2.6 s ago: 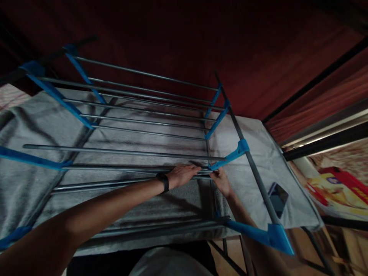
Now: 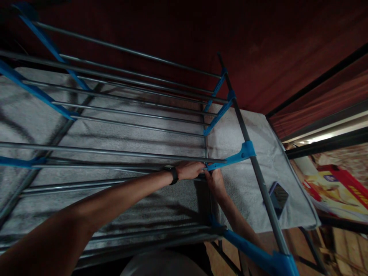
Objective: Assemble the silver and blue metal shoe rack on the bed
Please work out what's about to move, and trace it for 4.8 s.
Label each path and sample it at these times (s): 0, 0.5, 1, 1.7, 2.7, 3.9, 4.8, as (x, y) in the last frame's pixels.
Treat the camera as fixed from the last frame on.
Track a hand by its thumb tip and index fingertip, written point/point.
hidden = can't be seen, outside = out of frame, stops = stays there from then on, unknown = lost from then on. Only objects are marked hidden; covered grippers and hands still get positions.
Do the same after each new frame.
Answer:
silver metal rod: (127, 165) (127, 165) (128, 166) (127, 165) (141, 170) (141, 169) (138, 171)
left hand: (203, 172)/(205, 174) (203, 172)/(205, 175) (203, 172)/(204, 175) (202, 172)/(204, 175) (173, 174)/(171, 172) (162, 174)/(161, 172) (160, 175)/(158, 174)
right hand: (206, 171)/(206, 166) (206, 170)/(206, 167) (206, 170)/(206, 167) (205, 171)/(205, 167) (205, 173)/(206, 169) (203, 174)/(206, 170) (210, 180)/(214, 175)

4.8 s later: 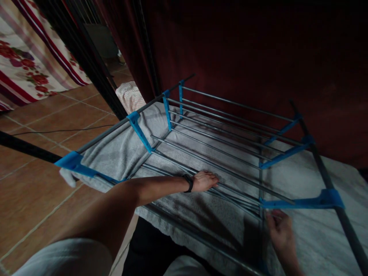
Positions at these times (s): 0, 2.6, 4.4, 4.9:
silver and blue shoe rack frame: (207, 159) (209, 162) (208, 181) (208, 181)
silver metal rod: (201, 176) (208, 175) (203, 192) (203, 192)
silver metal rod: hidden (195, 208) (205, 204) (232, 219)
left hand: (218, 187)/(215, 186) (158, 149)/(154, 148) (168, 168)/(169, 161) (128, 182)/(135, 175)
right hand: (268, 216)/(272, 213) (233, 195)/(230, 191) (257, 230)/(250, 222) unknown

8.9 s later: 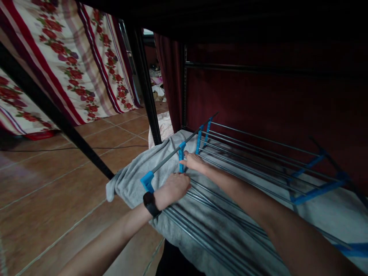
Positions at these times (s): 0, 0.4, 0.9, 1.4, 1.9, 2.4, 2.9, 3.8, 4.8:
left hand: (191, 187)/(189, 186) (183, 173)/(182, 171) (186, 184)/(183, 185) (187, 187)/(187, 185) (188, 188)/(188, 186) (188, 189)/(189, 186) (189, 189)/(189, 186) (184, 186)/(187, 185) (185, 198)/(185, 192)

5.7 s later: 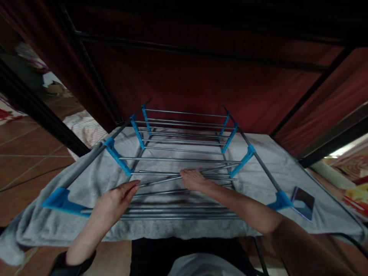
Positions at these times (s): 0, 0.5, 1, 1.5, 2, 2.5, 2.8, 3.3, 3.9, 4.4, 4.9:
silver metal rod: (183, 176) (178, 178) (178, 178) (178, 176) (177, 172) (181, 170) (183, 173) (180, 168) (171, 164) stops
left hand: (137, 188)/(138, 183) (156, 176)/(158, 174) (157, 183)/(162, 179) (156, 181)/(162, 179) (156, 174)/(164, 173) (137, 181)/(138, 178) (24, 203)/(34, 198) (126, 172)/(128, 170) (130, 171)/(130, 170) stops
right hand: (185, 179)/(182, 178) (187, 178)/(183, 179) (186, 179)/(182, 179) (186, 178)/(182, 178) (181, 175)/(179, 174) (180, 172)/(178, 173) (182, 172)/(179, 174) (182, 173)/(178, 173) (189, 174)/(182, 174) (187, 176)/(182, 174) (185, 175)/(182, 174)

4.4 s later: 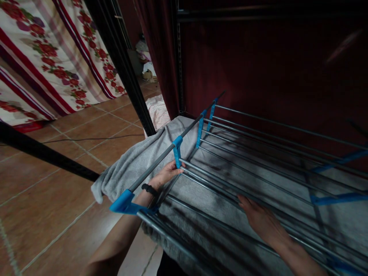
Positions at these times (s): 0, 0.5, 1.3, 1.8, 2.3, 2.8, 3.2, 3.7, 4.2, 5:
silver and blue shoe rack frame: (244, 186) (245, 187) (243, 189) (243, 189) (243, 189) (243, 189) (247, 194) (249, 193) (248, 192) hidden
silver metal rod: (247, 204) (249, 206) (256, 217) stops
silver metal rod: (233, 229) (233, 229) (233, 229) (229, 224) (249, 227) (275, 249) (291, 227) (293, 217) (293, 212) (279, 194)
left hand: (184, 171)/(183, 168) (184, 170)/(184, 168) (168, 179)/(170, 170) (168, 188)/(169, 179) (165, 184)/(167, 176) (162, 170)/(165, 159) (162, 149)/(169, 140) (171, 145)/(178, 137) (173, 146)/(178, 138) unknown
right hand: (245, 209)/(237, 199) (242, 207)/(236, 199) (244, 217)/(235, 209) (268, 233)/(260, 222) (259, 241)/(251, 226) (279, 251)/(268, 244) (287, 228)/(279, 218) (290, 221)/(280, 208) (292, 219)/(282, 205) (290, 205)/(281, 195)

